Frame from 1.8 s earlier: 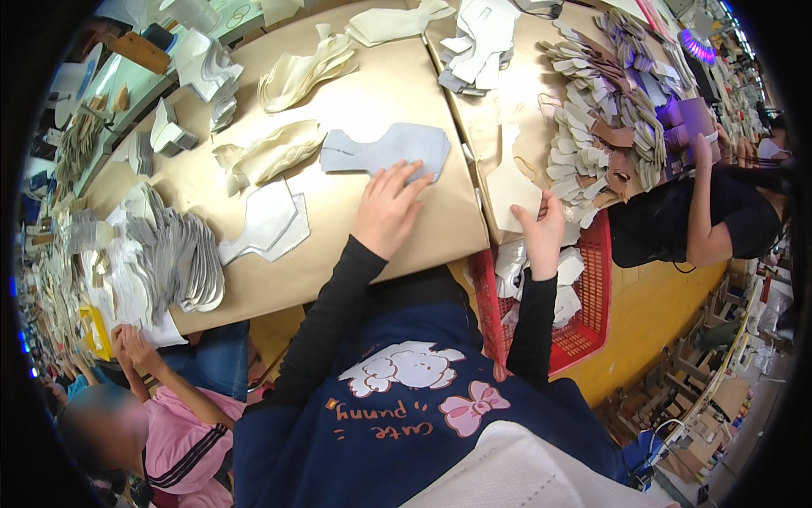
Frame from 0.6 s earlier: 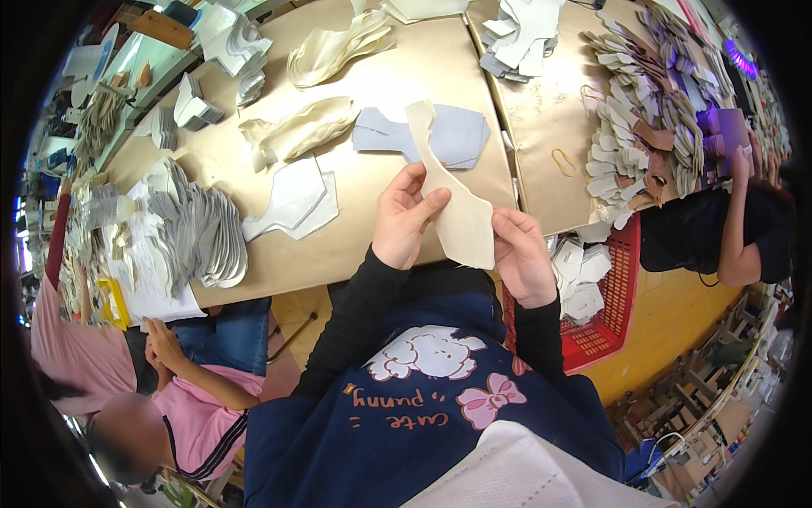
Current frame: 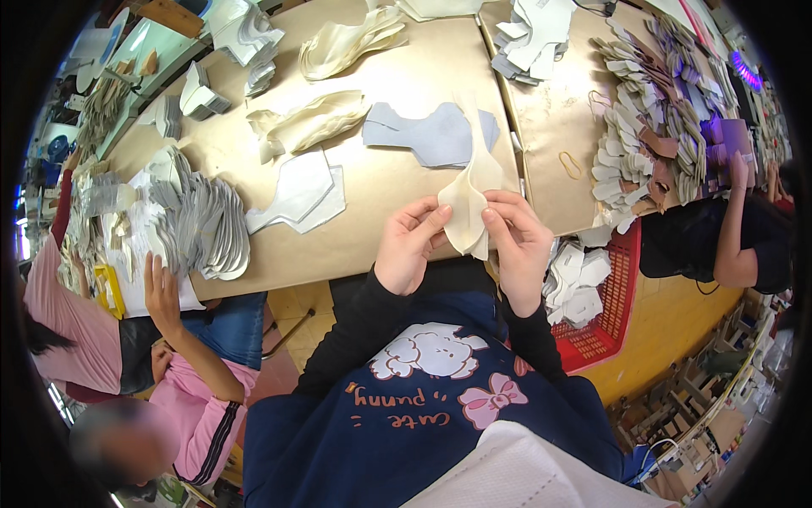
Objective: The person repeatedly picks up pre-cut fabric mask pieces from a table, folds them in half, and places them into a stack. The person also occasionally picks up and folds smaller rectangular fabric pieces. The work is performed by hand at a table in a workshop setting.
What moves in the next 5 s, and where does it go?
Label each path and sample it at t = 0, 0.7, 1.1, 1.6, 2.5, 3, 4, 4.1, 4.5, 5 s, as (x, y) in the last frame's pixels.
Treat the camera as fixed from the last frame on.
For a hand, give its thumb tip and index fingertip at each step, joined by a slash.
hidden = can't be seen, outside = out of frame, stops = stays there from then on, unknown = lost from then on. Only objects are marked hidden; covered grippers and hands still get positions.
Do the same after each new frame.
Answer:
cream backing paper sheet: (476, 190) (474, 191) (475, 191) (477, 195) (475, 199) (496, 182) (533, 176) (542, 176) (578, 184) (617, 161)
thin white lining piece: hidden hidden hidden hidden (456, 206) (465, 205) (481, 215) (484, 213) (508, 216) (330, 228)
left hand: (446, 209)/(457, 200) (469, 234)/(468, 197) (469, 232)/(470, 203) (468, 233)/(470, 214) (453, 224)/(451, 227) (444, 224)/(435, 230) (454, 230)/(442, 239) (458, 226)/(447, 237) (461, 230)/(459, 233) (294, 222)/(312, 188)
right hand: (485, 212)/(477, 205) (480, 221)/(475, 204) (477, 224)/(475, 210) (481, 220)/(481, 213) (485, 212)/(477, 200) (515, 202)/(510, 195) (543, 194)/(530, 188) (554, 192)/(540, 185) (605, 207)/(601, 197) (634, 169)/(635, 146)

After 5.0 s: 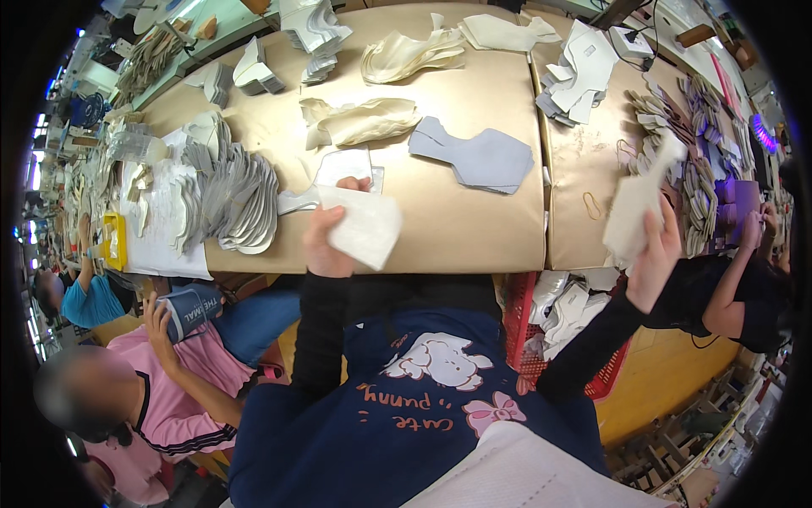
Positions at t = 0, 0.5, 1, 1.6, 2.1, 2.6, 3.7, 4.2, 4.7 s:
cream backing paper sheet: (634, 207) (587, 181) stops
thin white lining piece: (363, 224) (460, 232) (514, 247) (535, 236) (531, 244) (561, 254) (461, 252) stops
grey-blue fabric piece: (480, 157) (480, 157) (480, 157) (489, 156) (477, 138) (478, 235) (486, 218) stops
left hand: (331, 209)/(353, 182) (465, 243)/(472, 235) (443, 204)/(445, 178) (461, 183)/(471, 156) (425, 154)/(435, 141) (449, 264)/(465, 243) (406, 250)/(411, 234) (408, 243)/(414, 225) (405, 240)/(418, 214)
right hand: (649, 216)/(652, 195) (508, 245)/(512, 196) (535, 249)/(539, 236) (492, 244)/(492, 222) (477, 248)/(481, 232) (561, 262)/(555, 250) (426, 225)/(434, 240) (426, 223)/(433, 239) (437, 233)/(442, 250)

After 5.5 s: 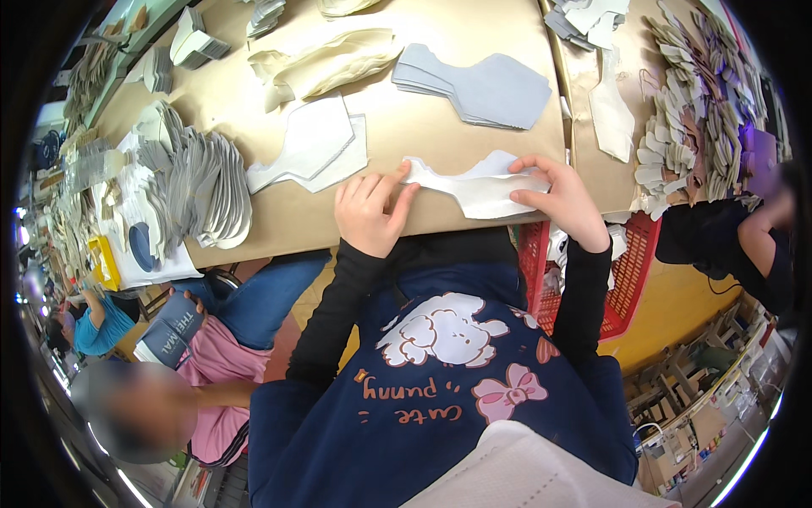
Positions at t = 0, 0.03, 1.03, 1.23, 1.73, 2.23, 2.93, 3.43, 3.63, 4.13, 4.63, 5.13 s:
thin white lining piece: (476, 194) (476, 195) (471, 190) (472, 189) (488, 185) (489, 180) (489, 179) (466, 164) (465, 163) (482, 177) (461, 177) (479, 187)
grey-blue fabric piece: (492, 166) (492, 166) (492, 166) (492, 166) (492, 166) (492, 166) (492, 166) (492, 166) (492, 166) (505, 170) (475, 173) (485, 188)
left hand: (408, 187)/(406, 167) (411, 187)/(406, 168) (413, 208)/(438, 182) (414, 209)/(439, 184) (473, 197)/(486, 173) (476, 188)/(487, 151) (486, 158)/(486, 146) (507, 201)/(524, 179) (504, 203)/(525, 170) (484, 190)/(487, 142) (450, 159)/(460, 122) (478, 217)/(486, 168)
right hand: (517, 196)/(514, 173) (517, 196)/(514, 173) (513, 189)/(512, 166) (515, 186)/(514, 163) (511, 186)/(515, 156) (522, 196)/(532, 169) (525, 194)/(540, 171) (508, 231)/(516, 211) (507, 231)/(514, 208) (510, 204)/(513, 172) (495, 187)/(492, 151) (499, 185)/(489, 152)

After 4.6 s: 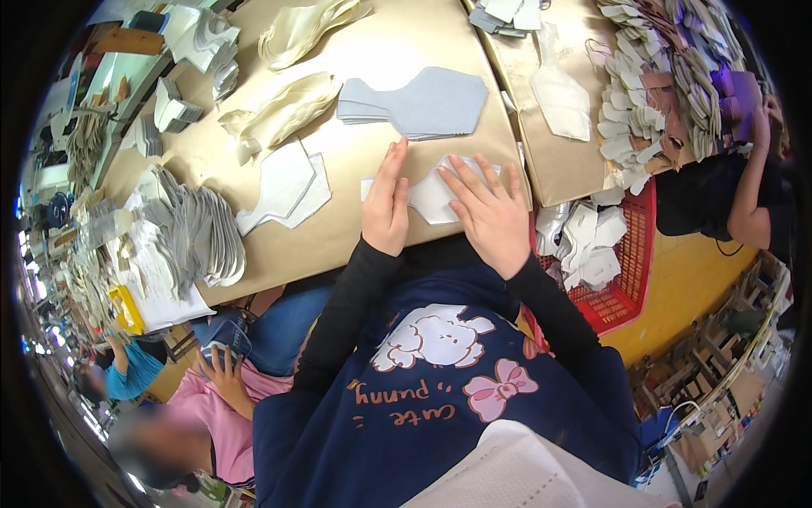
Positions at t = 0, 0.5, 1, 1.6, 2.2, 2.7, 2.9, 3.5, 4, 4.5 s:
thin white lining piece: (431, 194) (450, 202) (446, 197) (281, 181) stops
grey-blue fabric piece: (431, 190) (449, 202) (446, 197) (281, 181) stops
pile of curled cream backing papers: (279, 114) (279, 114) (279, 114) (279, 114) (295, 107) (232, 127) (235, 118) stops
left hand: (408, 182)/(409, 145) (450, 231)/(446, 182) (457, 248)/(468, 220) (299, 243)/(287, 235) (316, 127)/(296, 108) (292, 91)/(272, 82) (389, 76)/(384, 68) (432, 94)/(433, 88) stops
right hand: (458, 199)/(449, 165) (463, 196)/(446, 167) (485, 174)/(482, 150) (506, 166)/(500, 150) (501, 165)/(497, 152) (497, 162)/(493, 148) (496, 112)/(490, 91) outside outside outside

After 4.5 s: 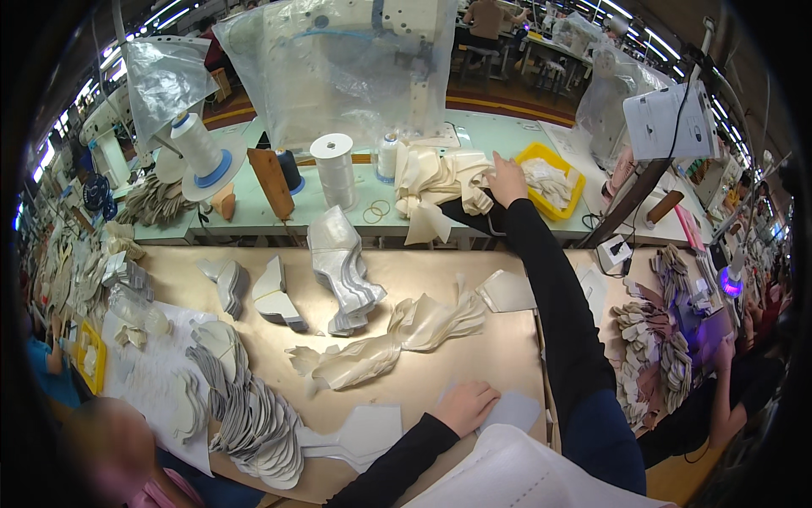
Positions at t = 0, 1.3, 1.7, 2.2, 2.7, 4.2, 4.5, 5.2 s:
stack of flat cream lining sheets: hidden (455, 442) (502, 395) (487, 349) (504, 361) stops
thin white lining piece: hidden hidden hidden hidden (498, 329) (523, 460) (598, 456) (474, 486)
grey-blue fabric piece: (511, 410) (511, 410) (511, 410) (511, 410) (509, 414) (484, 507) (486, 478) (476, 486)
left hand: (494, 402)/(495, 398) (457, 461)/(458, 442) (462, 455)/(466, 446) (475, 442)/(484, 431) (498, 407)/(499, 389) outside/(452, 503) (453, 473)/(458, 463) (420, 483)/(433, 473)
right hand: (488, 170)/(493, 154) (492, 465)/(498, 432) (542, 392)/(536, 375) (505, 357)/(503, 346) (523, 338)/(523, 332) (527, 458)/(528, 454) (608, 446)/(620, 425) (454, 473)/(453, 470)

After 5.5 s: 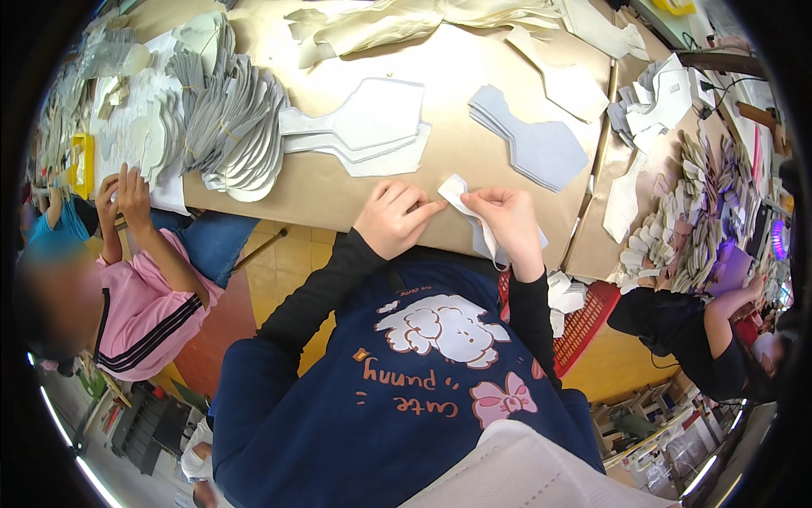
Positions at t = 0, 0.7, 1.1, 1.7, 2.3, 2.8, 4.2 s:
thin white lining piece: (483, 229) (484, 227) (485, 228) (475, 250) (491, 232) (492, 234) (511, 236)
left hand: (423, 214)/(442, 202) (427, 213)/(444, 196) (432, 210)/(445, 189) (432, 206)/(440, 192) (431, 223)/(455, 202) (450, 234)/(470, 214) (499, 244)/(521, 229)
right hand: (466, 197)/(467, 205) (465, 197)/(467, 204) (465, 196)/(466, 204) (471, 228)/(466, 229) (512, 248)/(513, 230) (509, 245)/(512, 230) (518, 266)/(534, 254)

